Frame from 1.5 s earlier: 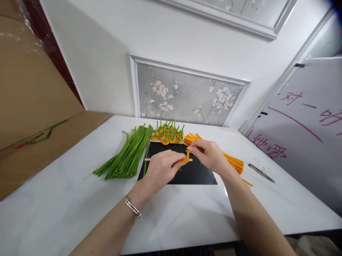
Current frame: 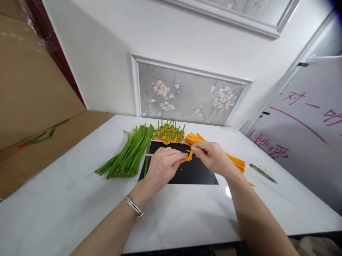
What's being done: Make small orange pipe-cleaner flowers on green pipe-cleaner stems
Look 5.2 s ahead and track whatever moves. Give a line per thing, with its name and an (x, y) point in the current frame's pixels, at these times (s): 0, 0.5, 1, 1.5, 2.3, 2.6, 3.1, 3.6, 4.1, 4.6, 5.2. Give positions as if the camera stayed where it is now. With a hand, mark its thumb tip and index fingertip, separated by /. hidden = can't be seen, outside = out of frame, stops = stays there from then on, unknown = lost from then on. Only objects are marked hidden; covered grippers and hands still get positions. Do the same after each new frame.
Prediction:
orange pipe cleaner: (189, 156) (185, 155) (182, 151) (183, 154) (187, 156) (188, 156) (177, 161) (184, 158) (179, 154) (179, 153) (179, 156)
thin wooden stick: (167, 156) (171, 159) (165, 161) (165, 159) (166, 158) (167, 158) (173, 171) (175, 161) (171, 158) (171, 157) (166, 161)
left hand: (185, 158)/(188, 157) (184, 157)/(189, 149) (178, 154)/(185, 147) (181, 155)/(187, 153) (182, 156)/(188, 155) (182, 157)/(192, 153) (186, 158)/(188, 157) (188, 163)/(194, 156) (186, 156)/(190, 151) (183, 155)/(189, 150) (182, 159)/(185, 145)
right hand: (192, 148)/(195, 157) (190, 151)/(196, 162) (188, 159)/(192, 167) (188, 155)/(189, 160) (188, 151)/(190, 152) (189, 154)/(189, 151) (190, 154)/(187, 147) (188, 159)/(187, 156) (185, 154)/(186, 152) (186, 156)/(186, 148) (186, 153)/(186, 157)

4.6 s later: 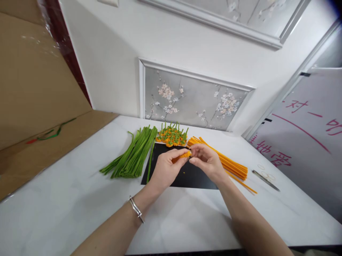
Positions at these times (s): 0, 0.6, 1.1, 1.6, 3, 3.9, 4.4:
orange pipe cleaner: (183, 155) (182, 159) (190, 151) (188, 152) (188, 155) (188, 150) (190, 151)
thin wooden stick: (175, 159) (170, 162) (180, 154) (179, 154) (181, 156) (181, 151) (180, 152)
left hand: (187, 157)/(193, 152) (186, 161)/(188, 148) (185, 156)/(186, 155) (181, 155)/(184, 152) (184, 158)/(187, 161) (177, 153)/(180, 148) (180, 156)/(181, 155)
right hand: (190, 159)/(190, 151) (190, 156)/(190, 160) (207, 145)/(207, 148) (202, 150)/(204, 151) (196, 155)/(197, 157) (202, 150)/(203, 151) (205, 151)/(204, 151)

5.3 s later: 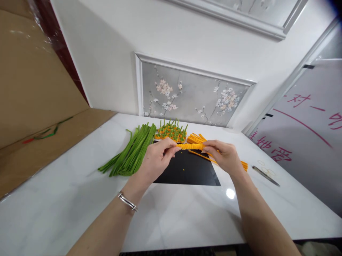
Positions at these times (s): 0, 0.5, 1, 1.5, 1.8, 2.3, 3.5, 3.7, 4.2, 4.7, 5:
orange pipe cleaner: (190, 146) (190, 147) (182, 154) (182, 159) (182, 159) (180, 160) (169, 159) (170, 159) (172, 159) (188, 183) (199, 214)
thin wooden stick: (181, 147) (181, 147) (179, 155) (183, 159) (188, 158) (187, 160) (189, 158) (195, 149) (192, 155) (188, 152) (187, 141)
green pipe cleaner: (151, 151) (151, 151) (151, 151) (151, 151) (151, 151) (151, 151) (151, 151) (151, 151) (151, 151) (151, 151) (145, 160)
left hand: (178, 147)/(177, 151) (177, 147)/(175, 152) (182, 160)/(180, 148) (181, 162)/(179, 160) (184, 164)/(181, 160) (185, 161)/(183, 164) (177, 158)/(175, 163) (177, 149)/(177, 156) (184, 157)/(184, 161) (200, 194)/(201, 194) (207, 236)/(211, 239)
right hand: (206, 147)/(203, 147) (205, 148)/(202, 148) (197, 152)/(193, 152) (189, 158)/(186, 160) (186, 159)/(181, 157) (188, 158)/(186, 162) (201, 155)/(201, 159) (206, 151)/(204, 155) (202, 159)/(202, 162) (184, 155)/(181, 155) (151, 173)/(146, 179)

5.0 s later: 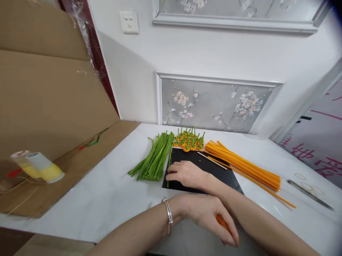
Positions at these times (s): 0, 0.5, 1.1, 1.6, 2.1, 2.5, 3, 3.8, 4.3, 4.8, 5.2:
orange pipe cleaner: (223, 223) (199, 175) (190, 157) (196, 152) (194, 152) (196, 153) (199, 153) (198, 156) stops
green pipe cleaner: (169, 164) (189, 152) (224, 148) (238, 153) (237, 152) (236, 153) (238, 153) (237, 156) stops
left hand: (233, 248)/(239, 253) (212, 184)/(217, 183) (198, 156)/(200, 156) (204, 151)/(202, 151) (204, 154)/(201, 152) (205, 155)/(204, 153) (202, 156)/(201, 152) (200, 159)/(201, 157) stops
right hand: (173, 177)/(168, 182) (192, 153)/(188, 152) (217, 148)/(206, 148) (215, 152)/(207, 151) (213, 153)/(205, 152) (212, 153)/(205, 154) (214, 154)/(208, 151) (212, 157)/(209, 157) stops

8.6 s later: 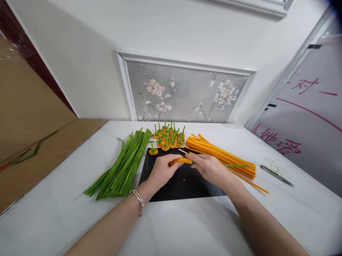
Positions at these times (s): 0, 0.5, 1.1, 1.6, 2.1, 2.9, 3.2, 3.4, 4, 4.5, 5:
orange pipe cleaner: (181, 161) (179, 162) (181, 162) (181, 161) (183, 166) (185, 157) (184, 156) (185, 155) (185, 158) (183, 174) (186, 173)
green pipe cleaner: (217, 164) (213, 159) (218, 161) (213, 159) (208, 160) (212, 155) (209, 154) (209, 154) (209, 154) (205, 158) (204, 159)
left hand: (181, 162)/(184, 158) (179, 163)/(183, 161) (182, 164)/(184, 159) (182, 164)/(184, 161) (186, 169)/(188, 167) (180, 161)/(179, 158) (178, 160)/(180, 156) (178, 160)/(179, 156) (183, 166)/(184, 157) (189, 162)/(186, 178) (190, 160)/(186, 177)
right hand: (194, 164)/(185, 156) (194, 160)/(192, 160) (196, 159)/(194, 159) (199, 158)/(195, 159) (193, 162)/(191, 165) (203, 153)/(198, 157) (203, 154)/(198, 156) (203, 153)/(199, 155) (203, 153)/(199, 154) (198, 159)/(193, 161) (196, 162)/(192, 167)

